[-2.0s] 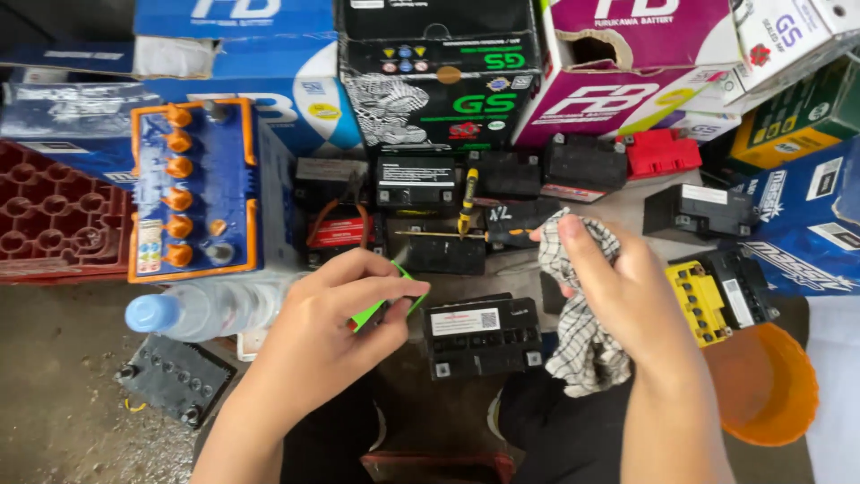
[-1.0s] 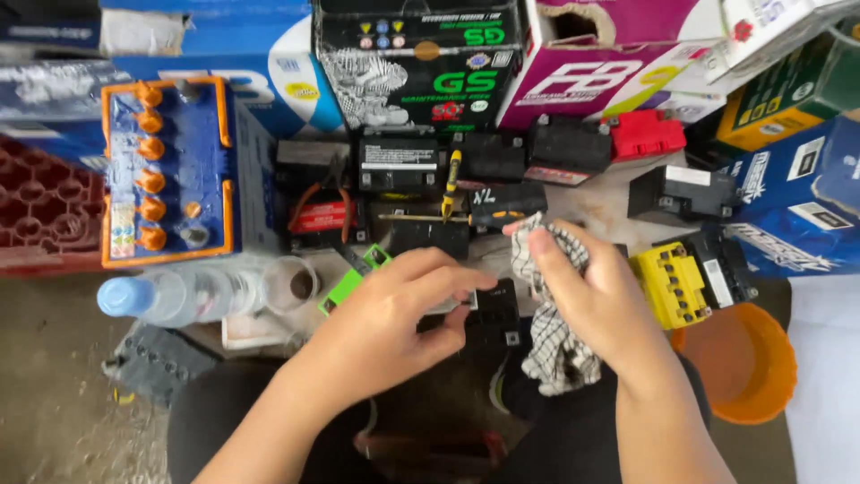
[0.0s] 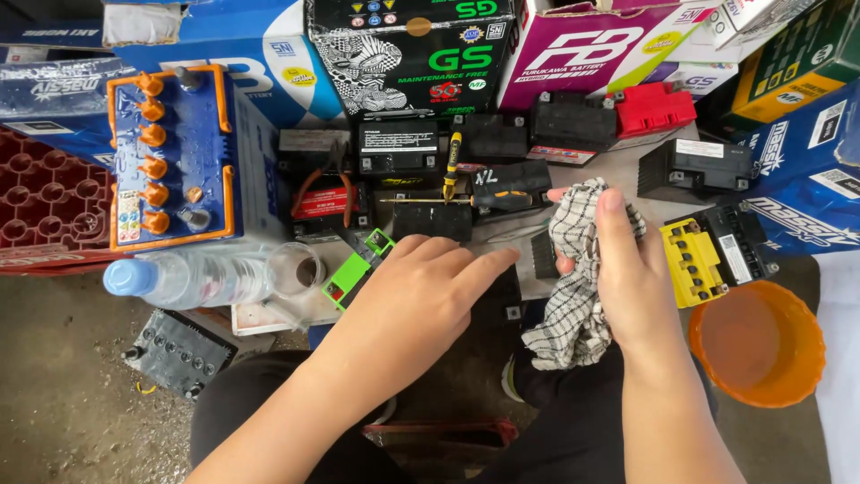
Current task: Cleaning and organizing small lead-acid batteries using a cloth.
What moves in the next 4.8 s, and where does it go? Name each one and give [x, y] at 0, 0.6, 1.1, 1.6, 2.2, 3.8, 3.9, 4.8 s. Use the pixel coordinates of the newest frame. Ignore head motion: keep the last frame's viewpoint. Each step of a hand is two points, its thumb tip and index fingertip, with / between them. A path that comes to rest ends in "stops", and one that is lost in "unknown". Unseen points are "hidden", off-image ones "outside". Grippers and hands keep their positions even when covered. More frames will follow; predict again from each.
checkered cloth: [574, 276] [567, 275] [571, 276] [568, 280] [559, 281] [332, 233] [331, 255] [456, 269]
left hand: [452, 293]/[512, 252] [455, 293]/[516, 245] [457, 296]/[495, 272] [451, 290]/[471, 290] [454, 304]/[476, 295] [346, 259]/[354, 208] [348, 284]/[355, 235] [313, 301]/[425, 206]
right hand: [613, 189]/[550, 199] [596, 198]/[541, 203] [600, 199]/[545, 205] [595, 207]/[539, 210] [599, 201]/[538, 207] unknown

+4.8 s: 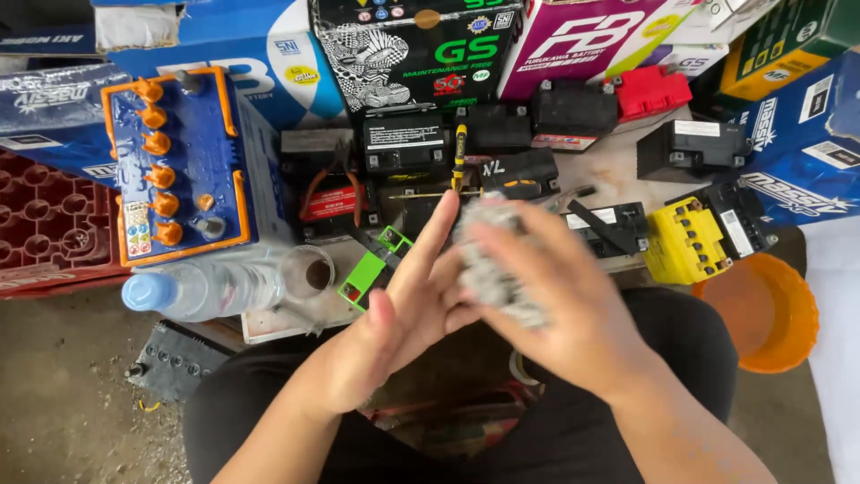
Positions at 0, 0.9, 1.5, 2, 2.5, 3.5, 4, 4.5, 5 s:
checkered cloth: [494, 262] [466, 282] [482, 298] [491, 283] [473, 282] [487, 277] stops
left hand: [389, 303]/[465, 202] [454, 339]/[449, 200] [470, 348]/[435, 208] [475, 343]/[448, 209] [463, 341]/[449, 213] unknown
right hand: [476, 296]/[482, 228] [458, 306]/[447, 262] [473, 312]/[464, 267] [481, 285]/[480, 249] [464, 284]/[461, 253] [469, 288]/[472, 245] [470, 286]/[471, 244] [472, 287]/[475, 253] [472, 284]/[481, 244]

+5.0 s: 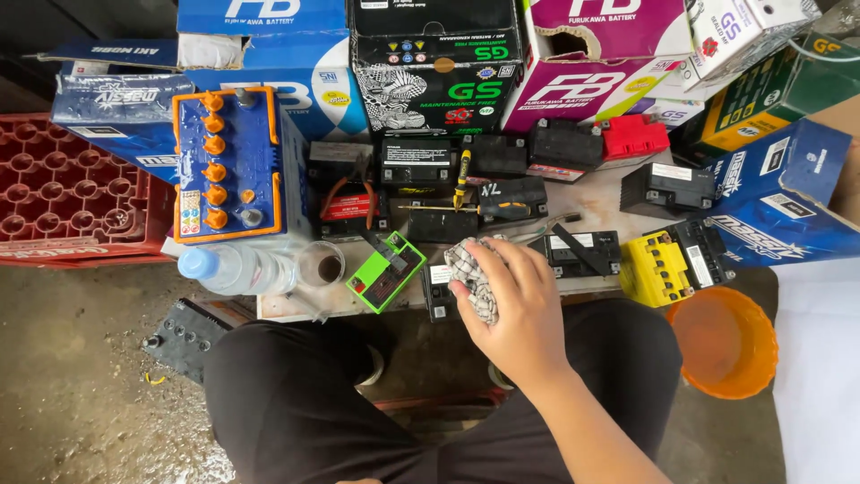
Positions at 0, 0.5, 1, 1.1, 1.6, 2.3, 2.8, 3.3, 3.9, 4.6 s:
checkered cloth: [472, 277] [471, 279] [456, 285] [479, 281] [511, 272] [544, 264] [541, 264] [547, 260] [555, 268] [553, 269]
left hand: [409, 478]/[417, 469] [394, 387]/[403, 383] [452, 339]/[440, 258] [452, 330]/[438, 255] [456, 333]/[460, 283] [386, 287]/[392, 273] [382, 284]/[390, 271] [470, 292]/[491, 268] [487, 283]/[514, 230] [493, 284]/[496, 276]
right hand: [458, 279]/[469, 247] [459, 284]/[467, 253] [449, 290]/[451, 261] [471, 283]/[474, 253] [495, 269]/[507, 241] [530, 256]/[551, 230] [527, 256]/[544, 233] [540, 257]/[553, 234] [548, 265]/[563, 246] [547, 265]/[561, 248]

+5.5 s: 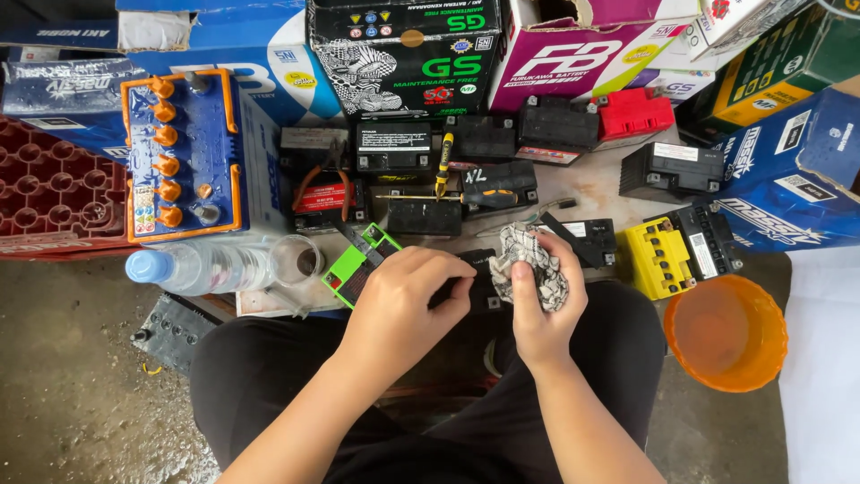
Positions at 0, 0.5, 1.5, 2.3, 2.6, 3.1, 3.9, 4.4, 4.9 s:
left hand: [463, 280]/[471, 277] [464, 281]/[473, 262] [466, 286]/[459, 285] [468, 288]/[456, 287] [462, 287]/[465, 281] [456, 293]/[461, 288] [388, 286]/[409, 265] [362, 271]/[363, 261] [371, 278]/[372, 266]

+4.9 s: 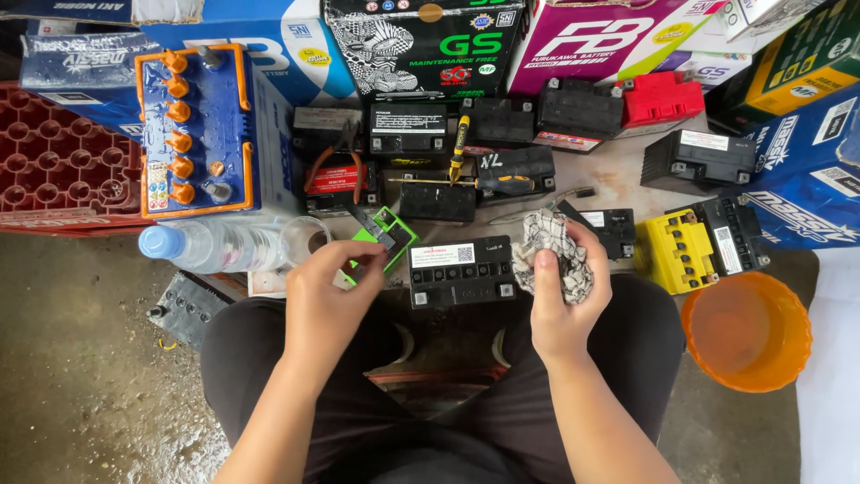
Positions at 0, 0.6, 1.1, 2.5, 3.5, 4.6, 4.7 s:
checkered cloth: [552, 254] [566, 252] [570, 253] [575, 251] [569, 252] [590, 260] [602, 279]
black plastic battery cover strip: [371, 226] [371, 226] [371, 226] [371, 226] [371, 226] [307, 242] [312, 256]
left hand: [381, 263]/[383, 251] [501, 265]/[511, 260] [497, 263]/[506, 259] [488, 265]/[497, 260] [469, 269]/[487, 261] [293, 255]/[298, 245] [282, 268]/[292, 261]
right hand: [545, 251]/[565, 232] [560, 248]/[582, 232] [564, 248]/[587, 231] [568, 249]/[592, 229] [563, 249]/[587, 229] [591, 258]/[623, 241] [602, 285]/[647, 263]

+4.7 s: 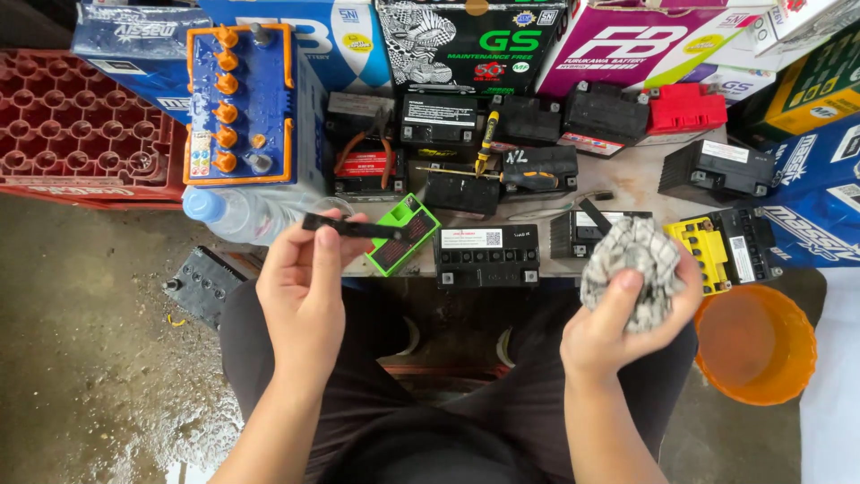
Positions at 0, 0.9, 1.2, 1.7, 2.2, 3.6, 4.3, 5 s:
checkered cloth: [632, 272] [560, 345] [467, 352] [552, 317] [479, 378] [467, 362] [524, 346] [472, 385]
black plastic battery cover strip: [356, 229] [444, 323] [433, 324] [412, 333] hidden [465, 324] [440, 319] [437, 354]
left hand: [329, 237]/[336, 232] [423, 323]/[430, 328] [427, 329]/[423, 340] [393, 304]/[413, 265] [448, 363]/[464, 321] [428, 379]/[405, 286] [419, 358]/[397, 281] [427, 357]/[448, 325]
right hand: [632, 276]/[677, 258] [551, 362]/[590, 332] [454, 360]/[452, 340] [556, 325]/[568, 284] [461, 383]/[471, 350] [464, 374]/[449, 356] [507, 348]/[508, 325] [465, 400]/[445, 388]

